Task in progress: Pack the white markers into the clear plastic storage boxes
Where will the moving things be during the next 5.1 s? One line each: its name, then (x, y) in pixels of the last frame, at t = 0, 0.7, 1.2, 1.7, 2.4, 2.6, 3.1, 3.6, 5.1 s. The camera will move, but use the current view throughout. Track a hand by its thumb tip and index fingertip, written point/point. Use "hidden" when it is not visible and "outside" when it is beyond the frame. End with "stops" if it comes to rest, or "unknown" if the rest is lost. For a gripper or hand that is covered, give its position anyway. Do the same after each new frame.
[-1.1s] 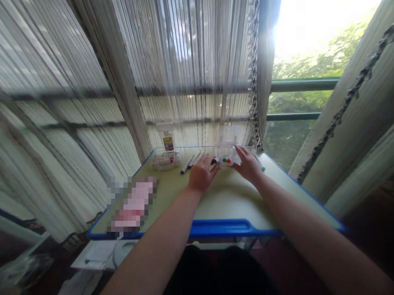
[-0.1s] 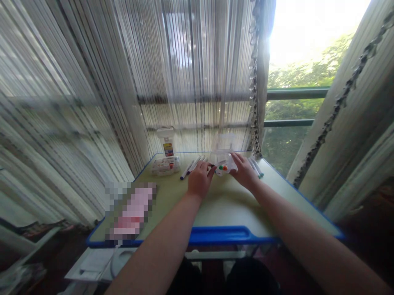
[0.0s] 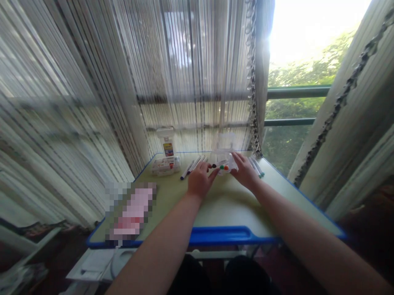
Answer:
white marker with yellow end: (202, 161) (202, 161) (198, 164) (198, 149) (204, 164) (202, 171) (202, 176) (198, 171) (202, 171)
left hand: (219, 169)/(211, 168) (203, 169)/(204, 158) (203, 176)/(200, 175) (196, 161)/(196, 161) (210, 167)/(209, 164) (213, 166)/(208, 166) (217, 168)/(213, 171) (214, 167)/(207, 175) (218, 169)/(213, 171)
right hand: (230, 167)/(228, 152) (230, 166)/(231, 150) (229, 166)/(231, 151) (229, 165)/(234, 150) (230, 166)/(231, 152) (232, 166)/(231, 151) (229, 167)/(229, 152) (225, 171)/(223, 158) (224, 175)/(219, 164)

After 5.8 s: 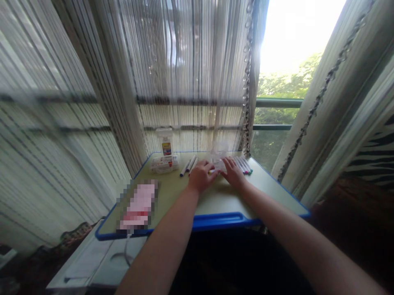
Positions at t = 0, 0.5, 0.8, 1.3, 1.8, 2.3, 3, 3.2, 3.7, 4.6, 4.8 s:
clear plastic storage box with open lid: (219, 164) (220, 159) (226, 152) (221, 156) (228, 151) (225, 156) (223, 157) (224, 157) (220, 163) stops
white marker with black end: hidden (210, 160) (216, 153) (212, 158) (216, 153) (215, 157) (213, 161) (214, 161) (214, 162) (213, 166) (213, 167)
white marker with yellow end: (215, 170) (220, 165) (227, 159) (222, 162) (226, 158) (222, 162) (223, 163) (225, 163) (222, 169) (226, 166) (226, 166)
white marker with red end: (191, 165) (191, 165) (191, 165) (195, 158) (205, 153) (211, 159) (214, 159) (215, 158) (211, 165) (214, 162) (214, 163)
left hand: (218, 171)/(215, 170) (196, 164)/(198, 159) (197, 172)/(196, 170) (195, 167)/(194, 167) (201, 164)/(202, 157) (201, 164)/(205, 159) (209, 166)/(211, 160) (210, 166)/(212, 158) (212, 166)/(212, 164) (212, 166)/(214, 160) (213, 166)/(213, 161)
right hand: (220, 170)/(219, 158) (222, 166)/(226, 153) (226, 161)/(234, 148) (223, 164)/(227, 151) (226, 161)/(232, 149) (229, 163)/(228, 152) (227, 164)/(227, 152) (227, 164)/(229, 151) (225, 167)/(223, 156) (224, 166)/(226, 154) (224, 166)/(225, 153)

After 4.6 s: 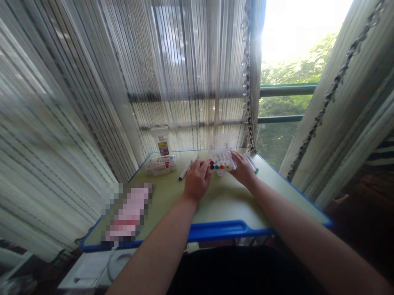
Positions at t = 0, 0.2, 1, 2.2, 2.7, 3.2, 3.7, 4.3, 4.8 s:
clear plastic storage box with open lid: (221, 160) (221, 160) (220, 161) (220, 160) (221, 159) (222, 159) (231, 152) (225, 156) (221, 160)
white marker with yellow end: (227, 166) (227, 166) (226, 167) (226, 165) (228, 164) (227, 164) (232, 157) (226, 161) (225, 165)
white marker with dark blue end: (185, 171) (185, 171) (185, 171) (194, 163) (195, 164) (202, 148) (213, 156) (215, 161) (210, 165)
left hand: (210, 168)/(212, 160) (210, 167)/(211, 161) (208, 168)/(213, 160) (192, 172)/(191, 166) (188, 173)/(189, 171) (195, 162)/(197, 155) (202, 167)/(209, 158) (209, 167)/(205, 157) (213, 168)/(210, 161)
right hand: (225, 166)/(226, 152) (225, 166)/(226, 152) (225, 166)/(225, 152) (225, 165)/(226, 151) (226, 164)/(227, 150) (228, 163)/(229, 150) (233, 159)/(237, 146) (230, 162)/(230, 149) (226, 164)/(226, 152)

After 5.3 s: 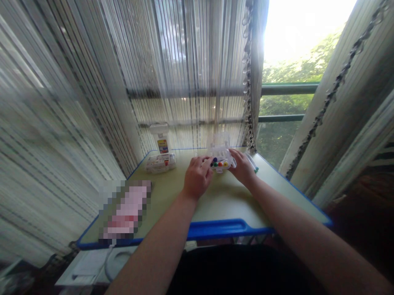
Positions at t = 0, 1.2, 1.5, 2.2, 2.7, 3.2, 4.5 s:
left hand: (209, 167)/(214, 157) (209, 166)/(215, 162) (204, 167)/(210, 159) (209, 166)/(212, 163) (208, 168)/(212, 160) (215, 168)/(214, 166) (209, 165)/(207, 160)

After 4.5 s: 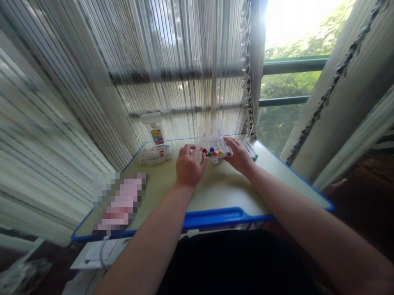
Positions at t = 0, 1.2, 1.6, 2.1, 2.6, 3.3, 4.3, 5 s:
clear plastic storage box with open lid: (214, 147) (216, 148) (216, 148) (215, 147) (215, 148) (212, 149) (222, 140) (218, 139)
white marker with yellow end: (220, 152) (220, 153) (220, 153) (219, 153) (219, 153) (218, 157) (227, 144) (223, 144)
white marker with red end: (204, 151) (207, 151) (206, 151) hidden hidden hidden (212, 139) (208, 141)
white marker with dark blue end: (212, 149) (212, 149) (212, 149) (211, 149) hidden hidden (217, 139) (212, 141)
white marker with teal end: hidden hidden hidden hidden hidden hidden (191, 152) (195, 140)
left hand: (204, 154)/(202, 149) (207, 153)/(209, 149) (206, 153)/(209, 150) (214, 157)/(213, 153) (215, 158)/(215, 151) (215, 160)/(220, 153) (210, 163)/(209, 157) (194, 151)/(193, 151)
right hand: (220, 153)/(220, 139) (220, 154)/(220, 139) (220, 154)/(220, 138) (219, 154)/(219, 139) (219, 154)/(219, 139) (218, 155)/(217, 140) (225, 147)/(229, 131) (224, 147)/(226, 132)

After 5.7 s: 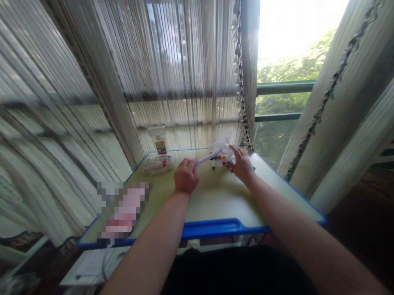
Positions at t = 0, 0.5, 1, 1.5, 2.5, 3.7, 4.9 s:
clear plastic storage box with open lid: (222, 153) (222, 156) (218, 156) (214, 159) (211, 160) stops
white marker with yellow end: (224, 158) (221, 161) (220, 162) (220, 164) (217, 167) (217, 167) (219, 164)
white marker with red end: (209, 155) (210, 157) hidden hidden hidden hidden (202, 163)
left hand: (194, 166)/(198, 162) (197, 168)/(201, 162) (201, 169)/(207, 158) (210, 167)/(211, 160) (212, 167)/(212, 163) (208, 165)/(209, 163) (212, 174)/(209, 159)
right hand: (227, 159)/(228, 146) (228, 161)/(226, 148) (225, 161)/(223, 149) (221, 163)/(220, 150) (218, 167)/(216, 153) (219, 166)/(217, 152) (215, 169)/(217, 151)

